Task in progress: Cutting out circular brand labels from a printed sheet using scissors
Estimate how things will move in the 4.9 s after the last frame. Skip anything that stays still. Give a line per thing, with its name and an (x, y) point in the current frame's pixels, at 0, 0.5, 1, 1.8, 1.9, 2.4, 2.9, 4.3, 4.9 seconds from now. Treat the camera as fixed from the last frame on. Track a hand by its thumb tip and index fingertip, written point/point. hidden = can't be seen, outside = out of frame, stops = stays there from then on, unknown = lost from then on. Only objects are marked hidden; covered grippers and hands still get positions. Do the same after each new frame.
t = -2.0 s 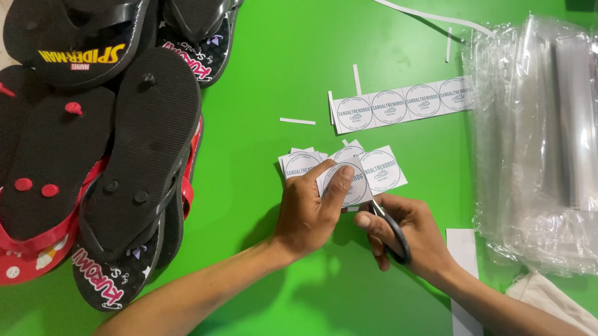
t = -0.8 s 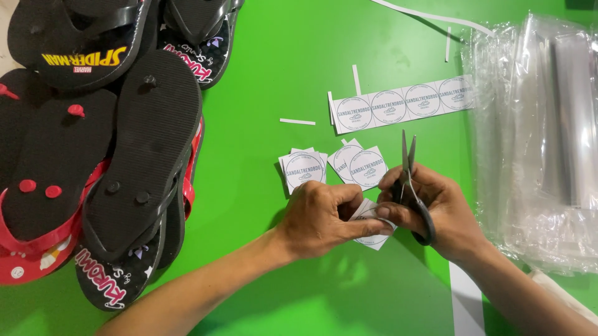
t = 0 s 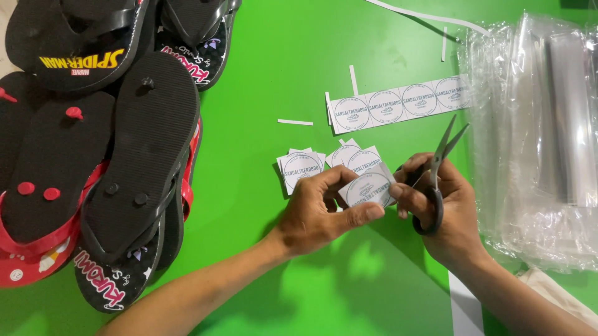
black-handled scissors: (433, 179) (416, 189) (408, 195) (378, 228) stops
small bunch of square logo labels: (369, 189) (361, 183) (338, 170) (341, 179) stops
left hand: (381, 213)/(366, 199) (371, 196)/(365, 203) (353, 181)/(350, 196) (354, 191)/(355, 203) stops
right hand: (393, 188)/(408, 169) (378, 201)/(394, 179) (374, 211)/(382, 189) (360, 252)/(359, 239) (360, 253)/(360, 240) (361, 251)/(360, 240) (360, 251)/(360, 235) (359, 244)/(365, 237) (358, 243)/(368, 240)

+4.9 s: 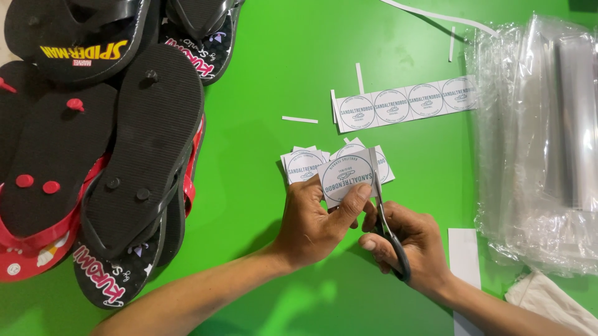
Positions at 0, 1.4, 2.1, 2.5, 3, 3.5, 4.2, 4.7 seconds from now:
small bunch of square logo labels: (348, 177) (344, 184) (344, 184) (348, 187) stops
left hand: (364, 189)/(365, 206) (360, 180)/(353, 190) (359, 180)/(356, 187) (363, 185)/(360, 186) (362, 183)/(361, 188) (365, 186)/(361, 190) (364, 185)/(360, 192) (357, 178)/(351, 192)

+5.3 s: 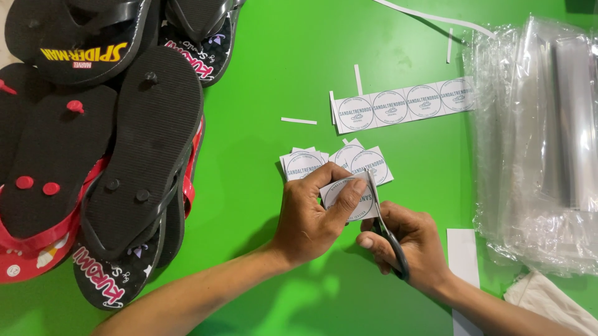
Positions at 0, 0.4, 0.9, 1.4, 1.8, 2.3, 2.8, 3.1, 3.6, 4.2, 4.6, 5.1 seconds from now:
black-handled scissors: (385, 230) (385, 230) (386, 229) (385, 229) (385, 229) (384, 228) (385, 228) (385, 228) (387, 226) (414, 271) (421, 277) (410, 280)
small bunch of square logo labels: (349, 198) (350, 198) (350, 198) (350, 197) (350, 197) (351, 197) (351, 197) (351, 196) (352, 196) (333, 170) (341, 175) (357, 172)
left hand: (360, 185)/(354, 197) (360, 184)/(353, 197) (360, 184)/(354, 197) (360, 183)/(355, 197) (360, 183)/(354, 196) (361, 183)/(355, 196) (360, 183)/(355, 196) (360, 184)/(353, 197) (362, 184)/(356, 195) (342, 160)/(343, 165) (353, 167)/(347, 163) (357, 170)/(354, 163)
right hand: (361, 240)/(370, 241) (360, 239)/(369, 242) (361, 239)/(370, 242) (360, 238)/(368, 239) (360, 239)/(368, 240) (361, 239)/(369, 240) (361, 237)/(366, 236) (361, 238)/(364, 236) (362, 236)/(370, 236) (392, 307)/(411, 284) (428, 293)/(412, 252) (434, 310)/(408, 262)

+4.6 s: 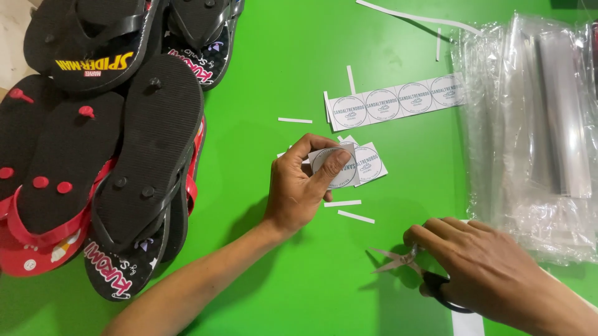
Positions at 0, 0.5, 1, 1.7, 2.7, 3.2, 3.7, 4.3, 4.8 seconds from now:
small bunch of square logo labels: (334, 167) (349, 164) (362, 163) hidden hidden hidden hidden hidden hidden
thin pile of square logo labels: (365, 162) (365, 162) (365, 162) (359, 160) (364, 151) (321, 167) (318, 174) hidden hidden
stack of square logo labels: (301, 164) (301, 164) (301, 164) (301, 164) (301, 164) (301, 164) (306, 177) (305, 182) (313, 184)
left hand: (343, 158)/(339, 156) (348, 162)/(346, 156) (359, 165)/(371, 116) (326, 195)/(303, 152) (308, 187)/(297, 150) (269, 175)/(276, 141) (270, 175)/(273, 142) (268, 166)/(279, 145) (314, 205)/(288, 184)
right hand: (427, 284)/(409, 244) (434, 303)/(406, 255) (418, 220)/(413, 191) (371, 184)/(346, 146) (361, 154)/(344, 129) (321, 170)/(301, 145) (317, 200)/(295, 148) (322, 197)/(307, 165) (324, 199)/(307, 163)

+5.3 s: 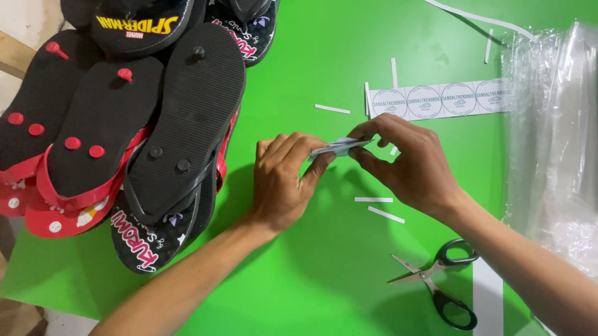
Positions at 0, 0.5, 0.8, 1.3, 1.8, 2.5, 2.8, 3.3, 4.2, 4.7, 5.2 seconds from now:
stack of square logo labels: (339, 147) (331, 146) (326, 143) (328, 146) (335, 153) stops
strip of four round logo labels: (441, 100) (441, 100) (441, 100) (441, 100) (441, 100) (441, 100) (439, 101) (444, 92) (314, 161) (251, 139) (272, 140)
left hand: (334, 157)/(329, 152) (323, 160)/(324, 135) (321, 156)/(323, 137) (322, 158)/(325, 141) (323, 154)/(310, 136) (326, 155)/(313, 132) (323, 152)/(313, 131) (323, 154)/(316, 133) (307, 170)/(312, 166) (277, 136)/(289, 150) (315, 150)/(317, 149)
right hand: (356, 153)/(355, 138) (339, 150)/(323, 123) (337, 165)/(324, 130) (340, 168)/(341, 120) (340, 155)/(341, 140) (418, 114)/(413, 74) (433, 116)/(420, 78) (452, 103)/(449, 84) (394, 252)/(369, 210) (353, 149)/(330, 118) (437, 218)/(414, 186)

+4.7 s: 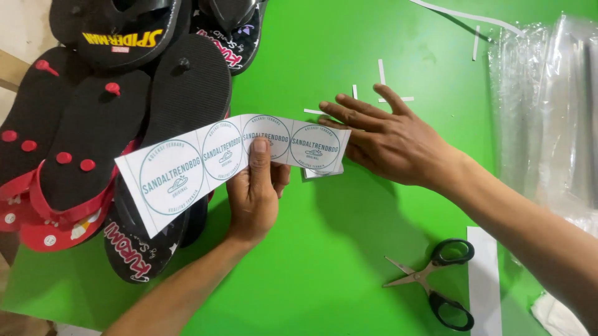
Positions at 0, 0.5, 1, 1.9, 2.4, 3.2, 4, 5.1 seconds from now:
black-handled scissors: (431, 280) (431, 280) (431, 280) (431, 280) (431, 280) (490, 202) (426, 170) (416, 236)
strip of four round logo labels: (238, 147) (257, 146) (292, 184) (298, 172) (299, 171) (329, 178) (331, 197) (337, 201)
long thin white paper offcut: (469, 16) (469, 16) (469, 16) (434, 153) (441, 245) stops
short white paper sliver: (400, 99) (400, 99) (403, 141) hidden hidden hidden hidden hidden
left hand: (264, 144)/(277, 157) (302, 156)/(306, 155) (330, 189)/(321, 186) (316, 168)/(332, 158) (318, 157)/(338, 158) (366, 188)/(373, 177) (379, 182)/(380, 206) (392, 195)/(397, 215)
right hand: (343, 153)/(319, 123) (430, 219)/(406, 187) (420, 172)/(406, 130) (435, 209)/(431, 161) (468, 313)/(463, 268) (468, 230)/(477, 189) (397, 191)/(425, 155) (400, 256)/(390, 236)

